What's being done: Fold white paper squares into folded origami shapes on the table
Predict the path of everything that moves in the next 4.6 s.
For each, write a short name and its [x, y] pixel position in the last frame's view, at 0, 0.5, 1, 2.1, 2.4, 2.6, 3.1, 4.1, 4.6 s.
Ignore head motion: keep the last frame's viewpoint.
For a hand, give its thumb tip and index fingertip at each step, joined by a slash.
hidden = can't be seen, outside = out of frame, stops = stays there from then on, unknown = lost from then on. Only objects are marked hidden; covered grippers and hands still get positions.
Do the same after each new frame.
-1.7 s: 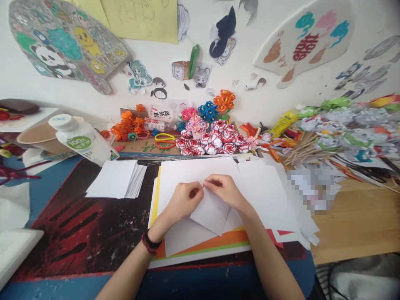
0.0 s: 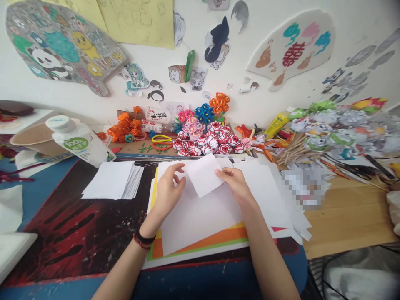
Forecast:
small folded white paper square: [206, 175] [207, 186] [197, 180] [202, 201] [206, 207] [207, 205] [209, 196] [206, 213] [205, 215]
left hand: [183, 178]/[186, 166] [184, 177]/[190, 174] [182, 171]/[182, 176] [195, 181]/[195, 183] [201, 186]/[201, 189] [199, 185]/[199, 188] [193, 181]/[190, 186] [201, 191]/[199, 198] [199, 190]/[197, 197]
right hand: [216, 171]/[218, 178] [216, 173]/[228, 181] [209, 181]/[203, 177] [216, 170]/[209, 173] [203, 184]/[202, 188] [206, 182]/[206, 186] [217, 172]/[218, 178] [202, 183]/[201, 189] [204, 183]/[205, 188]

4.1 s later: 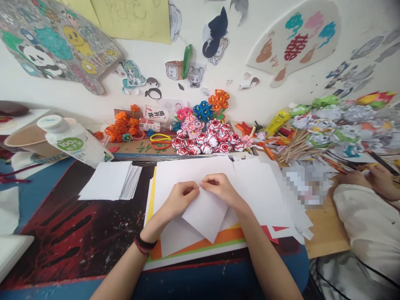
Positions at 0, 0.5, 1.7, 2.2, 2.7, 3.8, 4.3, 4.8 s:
small folded white paper square: [206, 214] [204, 216] [196, 217] [199, 217] [182, 202] [202, 215] [207, 201] [203, 193]
left hand: [200, 191]/[198, 198] [197, 190]/[196, 197] [196, 186]/[194, 195] [197, 186]/[197, 194] [177, 173]/[176, 180] [195, 190]/[196, 195] [183, 191]/[185, 195] [188, 179]/[187, 183]
right hand: [201, 183]/[201, 189] [203, 183]/[205, 188] [199, 190]/[197, 195] [202, 191]/[202, 197] [208, 190]/[208, 195] [200, 185]/[200, 188] [213, 176]/[213, 178] [212, 175]/[211, 177]

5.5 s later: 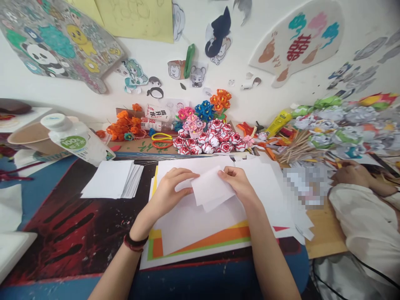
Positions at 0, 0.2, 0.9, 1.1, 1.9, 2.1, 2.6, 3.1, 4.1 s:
small folded white paper square: [212, 188] [211, 190] [197, 175] [201, 194] [197, 211] [197, 211] [198, 212] [197, 219] [200, 222]
left hand: [193, 187]/[199, 178] [191, 185]/[196, 181] [186, 174]/[180, 167] [184, 174]/[177, 155] [199, 187]/[200, 191] [199, 187]/[200, 190] [200, 187]/[199, 186] [206, 194]/[201, 193] [204, 194]/[201, 194]
right hand: [218, 172]/[228, 180] [217, 175]/[229, 181] [213, 173]/[210, 172] [206, 179]/[204, 181] [203, 188]/[201, 191] [203, 188]/[200, 191] [203, 188]/[202, 192] [201, 195]/[203, 194] [200, 196]/[199, 188]

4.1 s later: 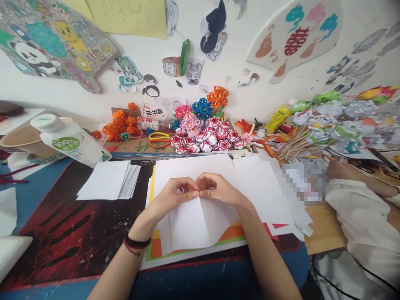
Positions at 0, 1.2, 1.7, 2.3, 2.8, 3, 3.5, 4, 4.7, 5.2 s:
small folded white paper square: [198, 222] [196, 217] [196, 217] [196, 214] [189, 182] [189, 179] [187, 178] [186, 179] [187, 177] [213, 180]
left hand: [202, 193]/[198, 193] [196, 192]/[195, 196] [195, 192]/[195, 196] [194, 186]/[194, 190] [178, 177]/[175, 177] [177, 170]/[174, 174] [174, 173]/[173, 179] [179, 182]/[171, 192] [176, 187]/[171, 192] [203, 184]/[201, 191]
right hand: [198, 196]/[197, 188] [198, 193]/[197, 195] [199, 193]/[196, 196] [198, 187]/[197, 190] [205, 170]/[203, 172] [206, 167]/[207, 165] [207, 167]/[208, 170] [208, 169]/[209, 175] [228, 159]/[223, 168] [237, 161]/[233, 166]

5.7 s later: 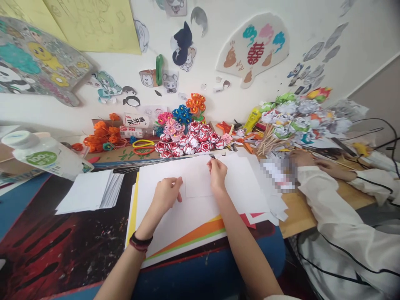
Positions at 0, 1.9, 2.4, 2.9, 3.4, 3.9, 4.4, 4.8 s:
small folded white paper square: [198, 182] [82, 177] [86, 189] stops
large white paper sheet: [183, 204] [183, 204] [183, 204] [183, 204] [183, 204] [176, 201] [172, 202] [168, 197]
left hand: [183, 179]/[184, 187] [60, 189]/[59, 196] [57, 200]/[57, 200] [53, 197]/[49, 203] [160, 184]/[155, 177] [160, 182]/[154, 174] [144, 174]/[140, 174] [137, 171]/[137, 173]
right hand: [212, 161]/[209, 166] [209, 162]/[205, 167] [205, 163]/[201, 169] [209, 160]/[205, 166] [217, 163]/[214, 160] [195, 174]/[189, 166] [191, 176]/[188, 167] [189, 175]/[188, 164]

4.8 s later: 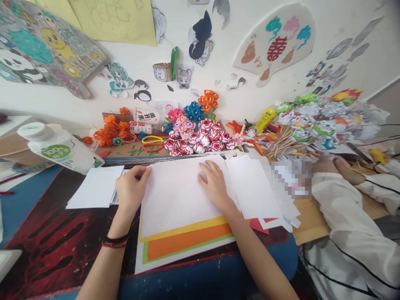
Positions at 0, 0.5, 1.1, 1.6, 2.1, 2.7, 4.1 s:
large white paper sheet: [180, 196] [181, 194] [185, 196] [186, 197] [186, 196] [186, 196] [188, 192]
left hand: [149, 169]/[149, 171] [177, 186]/[187, 184] [178, 193]/[191, 185] [176, 198]/[194, 192] [177, 198]/[194, 193] [178, 199]/[194, 195] [207, 238]/[212, 217]
right hand: [201, 175]/[200, 164] [203, 170]/[200, 165] [204, 174]/[204, 160] [209, 178]/[209, 176] [212, 206]/[215, 208] [213, 209]/[216, 208] [212, 210]/[215, 210]

